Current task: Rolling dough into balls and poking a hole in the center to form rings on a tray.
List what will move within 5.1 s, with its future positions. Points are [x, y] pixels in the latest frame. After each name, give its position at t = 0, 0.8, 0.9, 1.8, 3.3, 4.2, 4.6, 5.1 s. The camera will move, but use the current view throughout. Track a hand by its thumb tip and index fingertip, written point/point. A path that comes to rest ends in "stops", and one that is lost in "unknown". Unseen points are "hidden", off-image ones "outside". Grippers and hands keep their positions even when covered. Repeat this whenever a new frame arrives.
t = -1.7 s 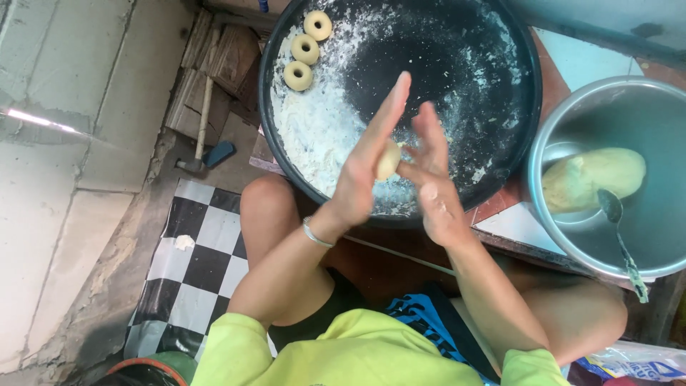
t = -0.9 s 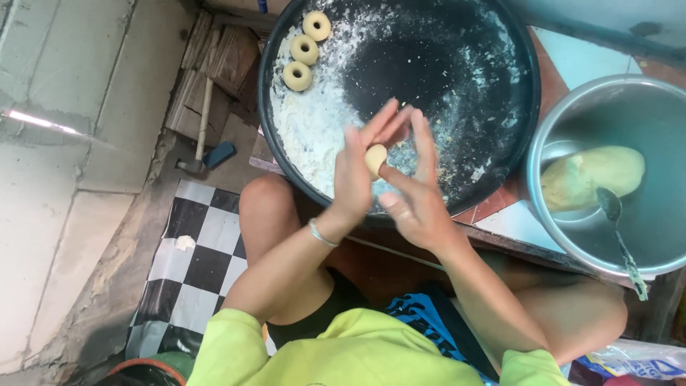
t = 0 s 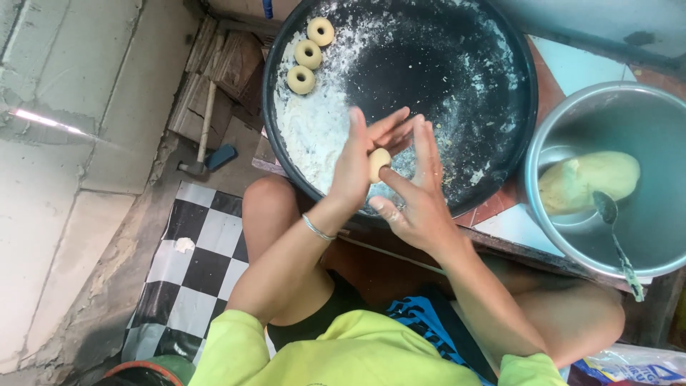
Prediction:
pale yellow dough ring: [378, 164] [386, 162] [380, 168] [384, 166] [385, 174] [388, 172] [396, 169] [392, 177]
left hand: [345, 113]/[408, 107] [322, 114]/[387, 76] [326, 111]/[392, 80] [339, 153]/[392, 96] [372, 126]/[415, 118] [351, 119]/[418, 116] [358, 127]/[413, 106] [363, 122]/[412, 105]
right hand: [371, 200]/[380, 176] [397, 193]/[390, 186] [391, 198]/[387, 185] [408, 188]/[377, 174] [381, 202]/[385, 196] [386, 207]/[386, 190] [407, 196]/[395, 190] [398, 201]/[401, 200]

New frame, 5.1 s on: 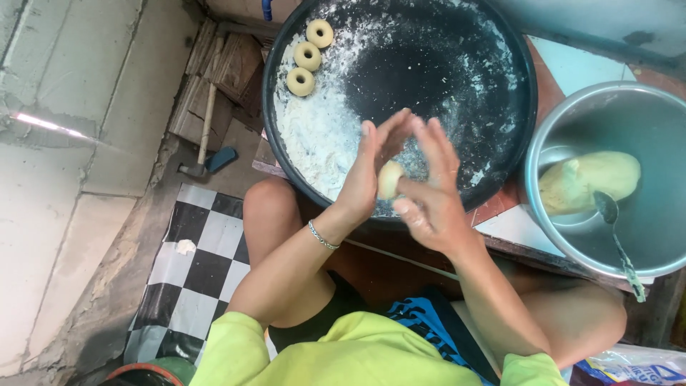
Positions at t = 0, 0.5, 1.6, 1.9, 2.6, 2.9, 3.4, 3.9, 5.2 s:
pale yellow dough ring: [390, 179] [393, 170] [393, 156] [385, 156] [386, 164] [375, 151] [387, 163] [369, 151] [380, 159]
left hand: [361, 125]/[410, 108] [391, 128]/[421, 124] [372, 123]/[403, 138] [372, 121]/[403, 137] [377, 123]/[412, 144] [362, 112]/[393, 130] [381, 126]/[416, 141] [358, 115]/[392, 123] [365, 127]/[399, 133]
right hand: [396, 203]/[400, 202] [391, 198]/[398, 186] [373, 190]/[374, 155] [393, 186]/[388, 148] [384, 191]/[384, 150] [365, 206]/[361, 174] [385, 191]/[384, 151] [382, 199]/[377, 158] [401, 239]/[395, 183]

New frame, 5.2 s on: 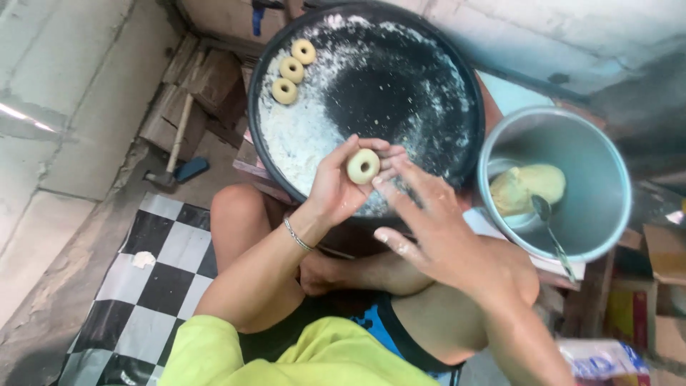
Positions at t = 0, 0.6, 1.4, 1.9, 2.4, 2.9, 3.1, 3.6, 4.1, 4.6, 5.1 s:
pale yellow dough ring: [363, 166] [367, 134] [353, 142] [350, 137] [355, 139] [350, 136] [355, 139] [354, 137] [336, 126] [338, 130] [371, 154]
left hand: [352, 137]/[382, 144] [358, 103]/[399, 109] [340, 113]/[369, 119] [334, 106]/[370, 112] [338, 106]/[376, 115] [323, 100]/[370, 110] [329, 103]/[375, 111] [339, 107]/[367, 113] [314, 93]/[348, 94] [319, 93]/[354, 94] [338, 117]/[393, 130]
right hand: [383, 235]/[379, 184] [357, 193]/[352, 143] [365, 164]/[360, 126] [372, 170]/[363, 134] [373, 168]/[364, 132] [371, 168]/[364, 125] [354, 188]/[341, 144] [353, 177]/[342, 140] [345, 190]/[339, 148] [358, 178]/[355, 127] [352, 174]/[355, 143]

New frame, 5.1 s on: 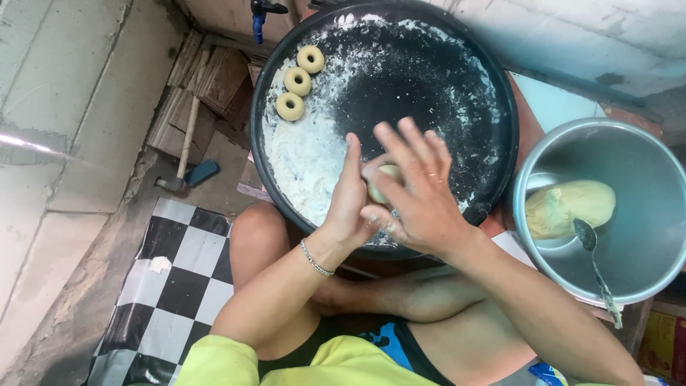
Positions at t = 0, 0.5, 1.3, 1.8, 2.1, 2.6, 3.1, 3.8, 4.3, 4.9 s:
pale yellow dough ring: [384, 183] [375, 175] [369, 176] [356, 164] [348, 159] [365, 172] [368, 173] [360, 169] [365, 180] [369, 177]
left hand: [345, 142]/[408, 153] [330, 135]/[398, 144] [326, 128]/[400, 136] [321, 122]/[386, 119] [323, 120]/[373, 110] [319, 127]/[398, 131] [326, 130]/[396, 131] [349, 133]/[390, 124] [351, 168]/[380, 134] [353, 137]/[397, 145]
right hand: [363, 211]/[365, 172] [356, 221]/[354, 176] [356, 227]/[348, 182] [355, 224]/[342, 185] [369, 215]/[361, 168] [357, 228]/[346, 189] [365, 225]/[355, 182] [378, 218]/[366, 174] [400, 205]/[362, 175] [382, 216]/[376, 166]

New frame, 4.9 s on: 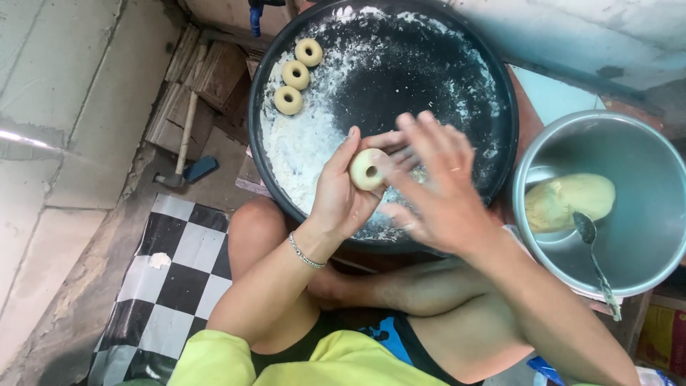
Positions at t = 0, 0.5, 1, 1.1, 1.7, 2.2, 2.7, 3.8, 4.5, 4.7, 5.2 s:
pale yellow dough ring: [370, 169] [368, 166] [383, 165] [390, 159] [409, 156] [411, 153] [409, 160] [403, 164] [411, 159] stops
left hand: [353, 130]/[398, 137] [350, 128]/[396, 128] [357, 135]/[380, 109] [357, 128]/[403, 121] [393, 148]/[400, 148] [389, 142]/[400, 147] [390, 141]/[404, 156] [396, 148]/[403, 161] [393, 147]/[403, 155] [398, 152]/[404, 163] [389, 147]/[400, 158]
right hand: [383, 209]/[376, 158] [366, 205]/[366, 157] [383, 173]/[381, 151] [390, 167]/[392, 144] [409, 158]/[412, 132] [412, 154]/[415, 127] [408, 161]/[412, 130] [405, 167]/[404, 141] [421, 154]/[413, 136] [417, 161]/[407, 139] [412, 160]/[410, 137]

